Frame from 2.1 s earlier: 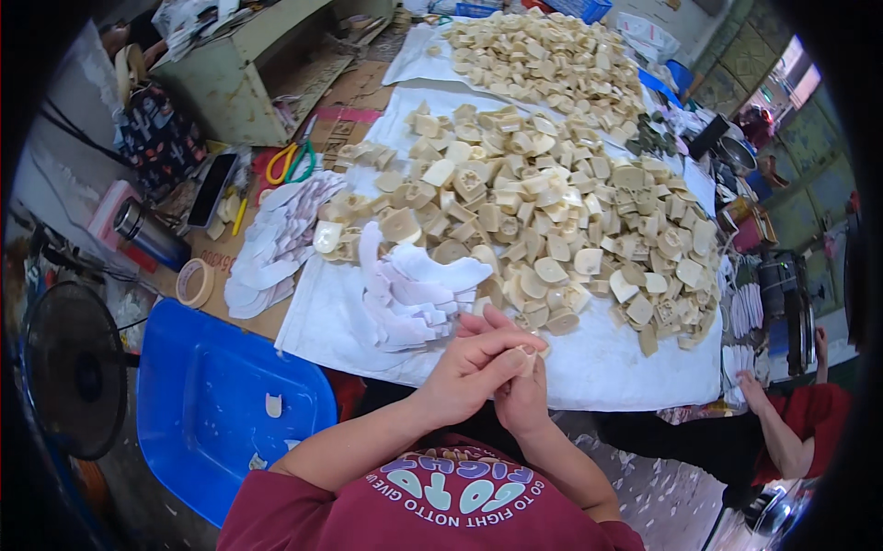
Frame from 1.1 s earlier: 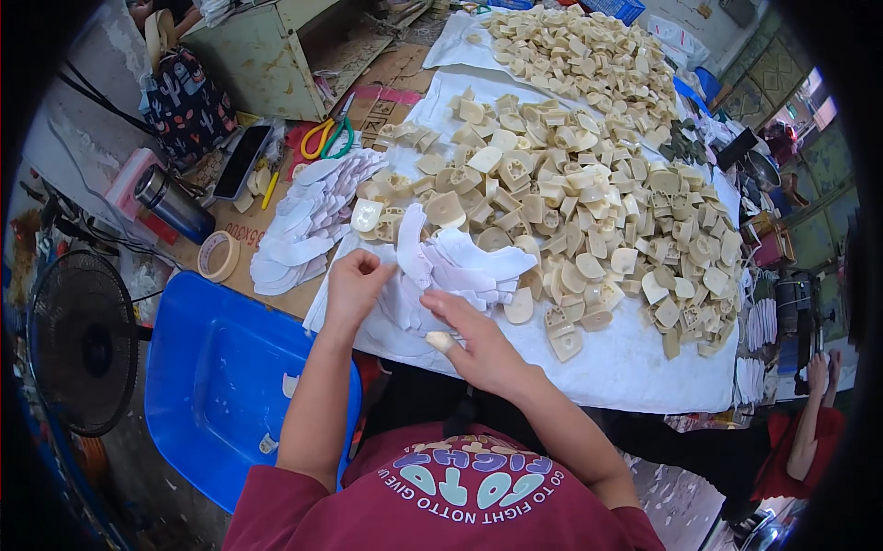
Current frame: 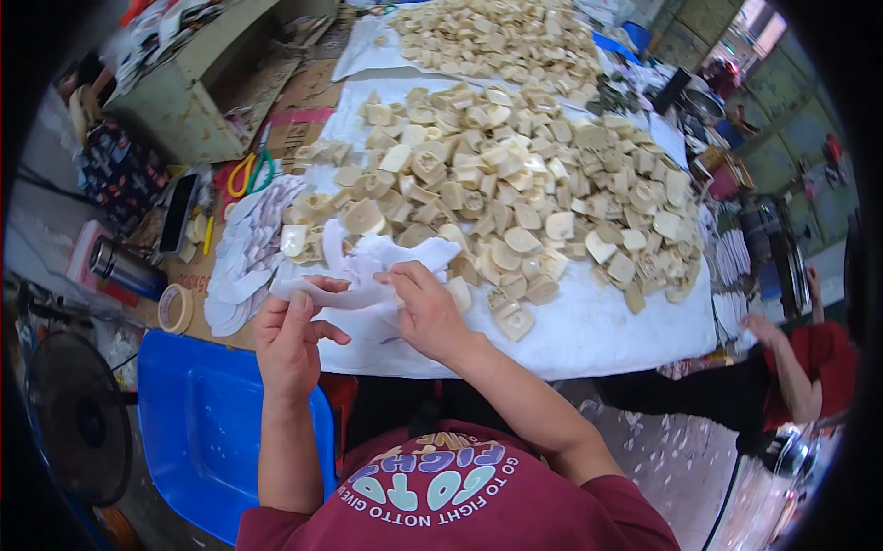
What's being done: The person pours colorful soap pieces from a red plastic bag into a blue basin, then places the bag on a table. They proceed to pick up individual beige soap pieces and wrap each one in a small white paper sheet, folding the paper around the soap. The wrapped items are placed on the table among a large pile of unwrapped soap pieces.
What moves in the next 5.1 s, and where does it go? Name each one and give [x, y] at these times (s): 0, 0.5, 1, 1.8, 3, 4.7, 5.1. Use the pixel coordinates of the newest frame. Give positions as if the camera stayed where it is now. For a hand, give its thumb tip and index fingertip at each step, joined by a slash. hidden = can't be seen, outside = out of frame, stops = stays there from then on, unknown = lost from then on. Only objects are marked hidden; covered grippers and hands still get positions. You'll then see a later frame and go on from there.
white curved wrapping strip: [335, 293] [396, 269] [459, 285] [435, 292] [470, 294] [486, 311] [447, 292]
beige heel-shaped soap piece: [515, 321] [511, 327] [521, 313] [461, 321] [473, 317] [466, 334] [459, 297]
left hand: [306, 293]/[324, 279] [368, 270]/[387, 250] [446, 283]/[459, 266] [428, 301]/[449, 273] [462, 314]/[472, 260] [444, 354]/[455, 343] [450, 315]/[455, 300]
right hand: [409, 300]/[386, 277] [523, 342]/[522, 310] [522, 328]/[528, 293] [476, 331]/[480, 304] [491, 330]/[486, 310] [520, 316]/[493, 297] [477, 321]/[474, 286]

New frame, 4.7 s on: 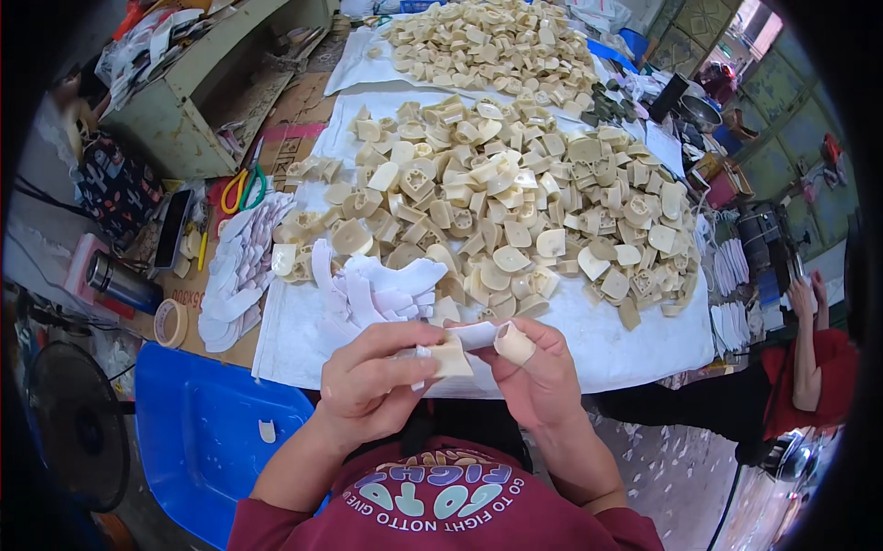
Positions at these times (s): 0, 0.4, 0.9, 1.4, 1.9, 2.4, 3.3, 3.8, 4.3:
white curved wrapping strip: [469, 336] [431, 316] [451, 329] [442, 326] [426, 301] [437, 311] [458, 330] [450, 350] [456, 304]
beige heel-shaped soap piece: [448, 360] [444, 321] [433, 330] [443, 323] [432, 325] [435, 335] [458, 333] [458, 336] [453, 323]
left hand: [427, 378]/[436, 369] [435, 338]/[439, 325] [434, 329]/[428, 311] [435, 337]/[436, 316] [401, 300]/[433, 271] [426, 294]/[419, 257] [455, 360]/[426, 259] [441, 357]/[456, 302] [450, 344]/[444, 297]
right hand: [505, 341]/[478, 321] [462, 344]/[458, 310] [461, 345]/[454, 322] [462, 337]/[460, 325] [447, 335]/[436, 299] [446, 315]/[425, 289] [477, 314]/[452, 281] [471, 317]/[452, 309] [482, 296]/[451, 296]

